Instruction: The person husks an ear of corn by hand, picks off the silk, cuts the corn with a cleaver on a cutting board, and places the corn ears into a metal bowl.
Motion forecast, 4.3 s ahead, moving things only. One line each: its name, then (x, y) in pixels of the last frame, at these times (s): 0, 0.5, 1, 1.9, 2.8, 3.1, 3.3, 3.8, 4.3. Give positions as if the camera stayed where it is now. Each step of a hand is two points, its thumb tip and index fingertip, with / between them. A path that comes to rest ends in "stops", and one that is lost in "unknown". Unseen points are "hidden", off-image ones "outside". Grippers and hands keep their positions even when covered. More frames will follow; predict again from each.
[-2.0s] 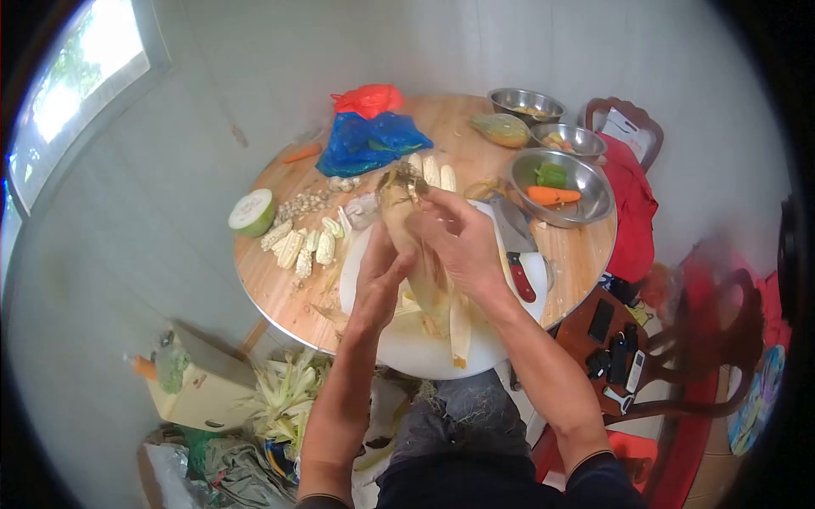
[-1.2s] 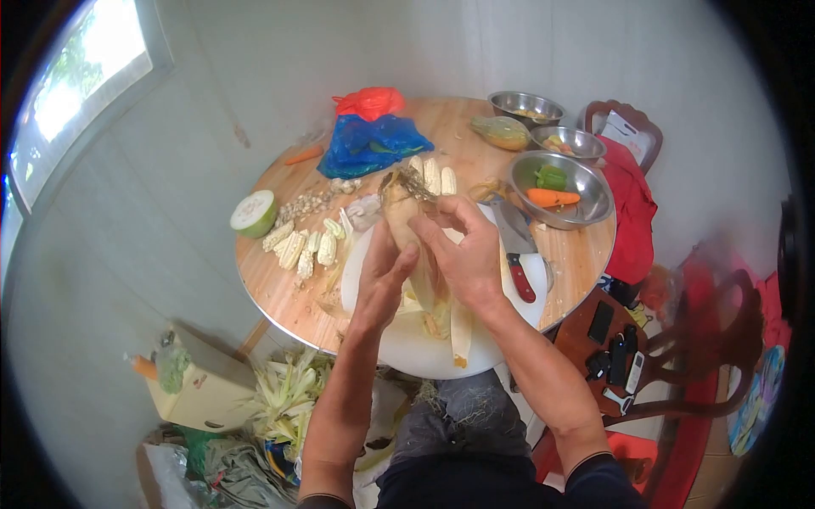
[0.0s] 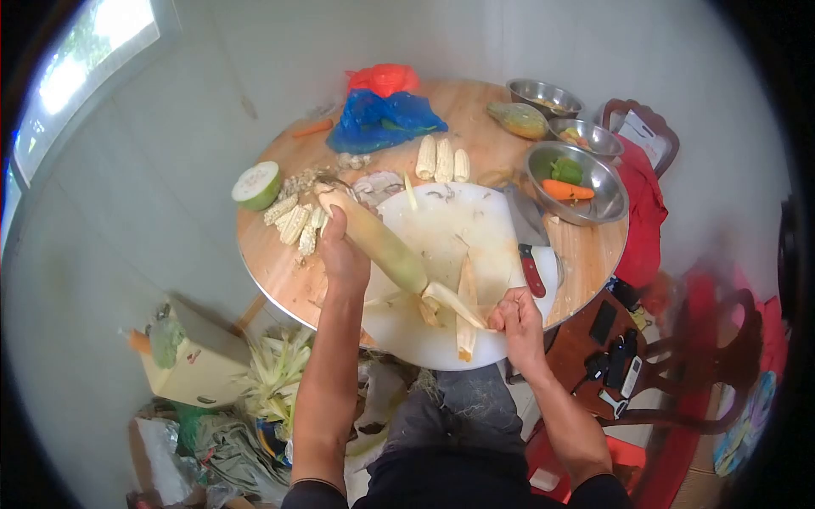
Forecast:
ear of corn: (378, 242) (401, 234) (425, 231) (380, 230) (349, 236) (371, 231) (397, 229) (420, 221) (421, 227)
wide corn husk leaf: (456, 303) (484, 307) (488, 333) hidden hidden hidden hidden hidden hidden
left hand: (334, 208)/(354, 200) (380, 212)/(394, 197) (418, 228)/(429, 198) (352, 209)/(369, 197) (308, 208)/(327, 196) (328, 203)/(349, 180) (371, 209)/(391, 183) (426, 222)/(412, 181) (414, 218)/(410, 184)
right hand: (506, 298)/(502, 303) (438, 220)/(440, 207) (443, 180)/(456, 184) (482, 270)/(475, 275) (483, 283)/(479, 287) (452, 253)/(446, 240) (415, 206)/(413, 182) (441, 177)/(444, 175) (457, 177)/(455, 180)

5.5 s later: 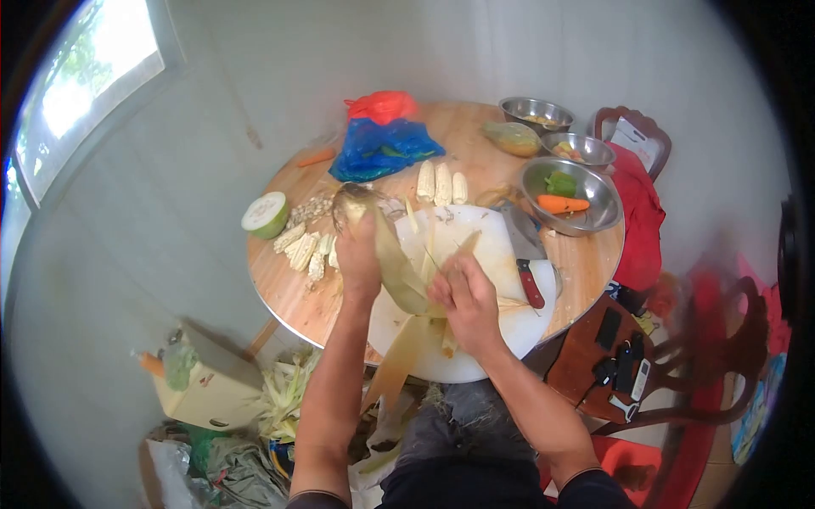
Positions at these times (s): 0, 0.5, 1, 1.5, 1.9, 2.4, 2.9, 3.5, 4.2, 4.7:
ear of corn: (388, 255) (379, 260) (406, 243) (411, 246) (412, 248) (425, 252) (422, 248) (432, 251) (421, 250) (414, 253)
left hand: (375, 218)/(380, 216) (342, 217)/(363, 219) (380, 202)/(402, 201) (391, 218)/(405, 215) (396, 221)/(407, 218) (419, 226)/(422, 208) (404, 211)/(417, 207) (433, 228)/(426, 199) (404, 215)/(400, 193) (393, 213)/(392, 195)
right hand: (452, 268)/(444, 275) (484, 354)/(480, 359) (465, 312)/(462, 297) (424, 207)/(422, 200) (420, 203)/(419, 195) (440, 198)/(441, 197) (454, 208)/(449, 215) (453, 203)/(459, 201) (449, 218)/(445, 219) (445, 237)/(445, 233)

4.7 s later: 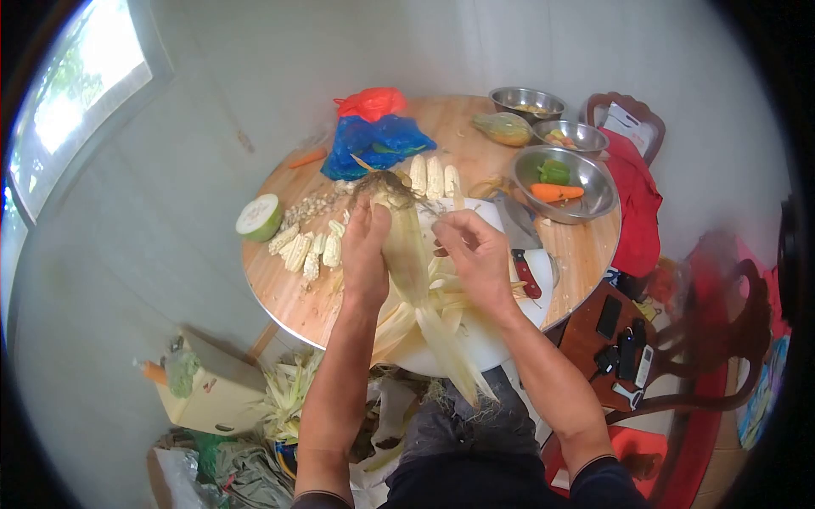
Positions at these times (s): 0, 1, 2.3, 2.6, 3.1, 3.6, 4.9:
ear of corn: (404, 248) (406, 246) (427, 244) (417, 242) (417, 241) (402, 238) (398, 256)
left hand: (380, 209)/(379, 191) (386, 206)/(381, 189) (404, 217)/(414, 200) (391, 208)/(396, 188) (393, 212)/(396, 187) (408, 216)/(396, 198) (385, 210)/(394, 220)
right hand: (433, 230)/(433, 226) (414, 228)/(424, 221) (452, 219)/(452, 212) (436, 218)/(436, 214) (434, 205)/(434, 209) (438, 214)/(433, 215) (464, 330)/(456, 335)

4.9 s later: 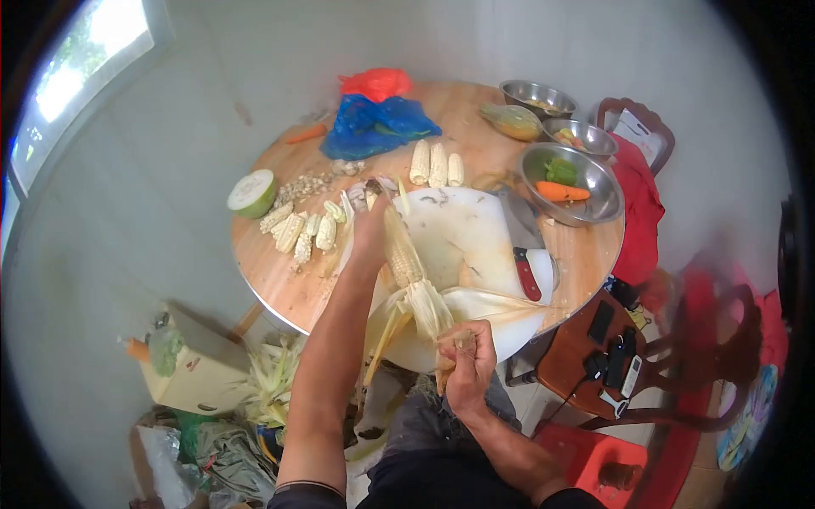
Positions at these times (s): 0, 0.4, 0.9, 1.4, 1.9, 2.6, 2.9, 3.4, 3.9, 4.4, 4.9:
ear of corn: (396, 244) (395, 241) (404, 216) (422, 220) (431, 206) (437, 204) (437, 205) (385, 200) (383, 201) (429, 187) (419, 171)
left hand: (386, 195)/(394, 206) (378, 189)/(389, 199) (395, 185)/(392, 167) (430, 199)/(415, 162) (456, 200)/(433, 156) (461, 198)/(440, 151) (462, 200)/(441, 155) (408, 221)/(386, 183) (407, 218)/(365, 182) (455, 210)/(426, 167) (431, 174)/(416, 147)
right hand: (462, 331)/(453, 335) (433, 352)/(432, 346) (458, 330)/(421, 303) (420, 191)/(441, 156) (457, 137)/(458, 142) (458, 164)/(460, 161) (464, 164)/(462, 156) (405, 188)/(403, 168) (410, 190)/(397, 164) (457, 172)/(452, 156) (447, 166)/(452, 156)

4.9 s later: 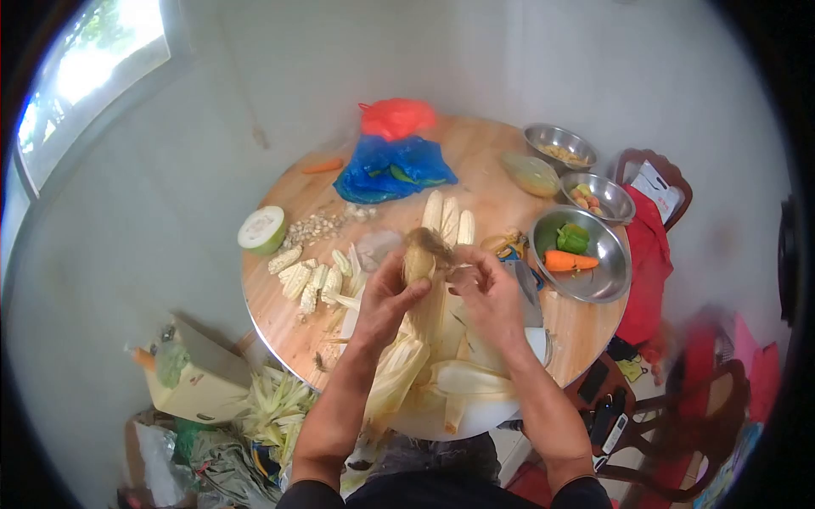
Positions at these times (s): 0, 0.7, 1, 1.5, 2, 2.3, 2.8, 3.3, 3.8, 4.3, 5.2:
ear of corn: (422, 274) (430, 275) (428, 272) (406, 276) (413, 279) (418, 281) (427, 273) (429, 279) (399, 274) (392, 281) (385, 283)
left hand: (432, 284)/(422, 243) (441, 281)/(429, 239) (427, 259)/(428, 238) (392, 243)/(396, 229) (416, 261)/(407, 235) (426, 265)/(415, 238) (425, 259)/(428, 240) (423, 257)/(425, 244) (406, 250)/(406, 244) (385, 243)/(394, 246) (360, 235)/(384, 239)
right hand: (449, 274)/(458, 255) (467, 269)/(469, 274) (449, 296)/(451, 301) (453, 352)/(457, 349) (428, 281)/(434, 273) (439, 282)/(440, 278) (462, 278)/(464, 276) (440, 274)/(449, 272) (459, 279)/(455, 284) (461, 290)/(453, 282) (480, 345)/(460, 321)

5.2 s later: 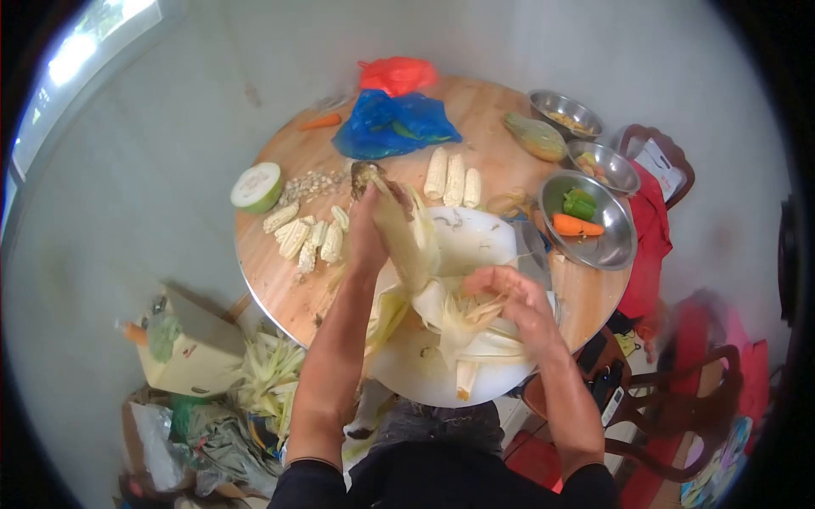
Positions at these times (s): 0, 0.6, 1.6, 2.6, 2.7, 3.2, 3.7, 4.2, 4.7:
ear of corn: (396, 235) (397, 222) (372, 221) (359, 227) (331, 229) (229, 263) (240, 284) (252, 306) (268, 316)
bunch of corn husks with stalk: hidden (465, 318) (445, 323) (417, 346) (421, 319) (302, 352) (302, 388) (302, 388) hidden
wide corn husk leaf: (494, 345) (494, 345) (494, 345) (494, 345) (494, 345) (494, 345) (494, 345) (393, 343) hidden
left hand: (370, 183)/(395, 189) (365, 175)/(388, 170) (399, 207)/(392, 200) (363, 199)/(372, 196) (318, 204)/(332, 203) (197, 248)/(211, 234) unknown
right hand: (502, 303)/(479, 278) (417, 286)/(431, 248) (418, 279)/(426, 271) (402, 323)/(410, 314) (417, 298)/(426, 290) (328, 313)/(337, 299) (372, 354)/(394, 311) (407, 357)/(413, 326) (340, 320)/(335, 311)

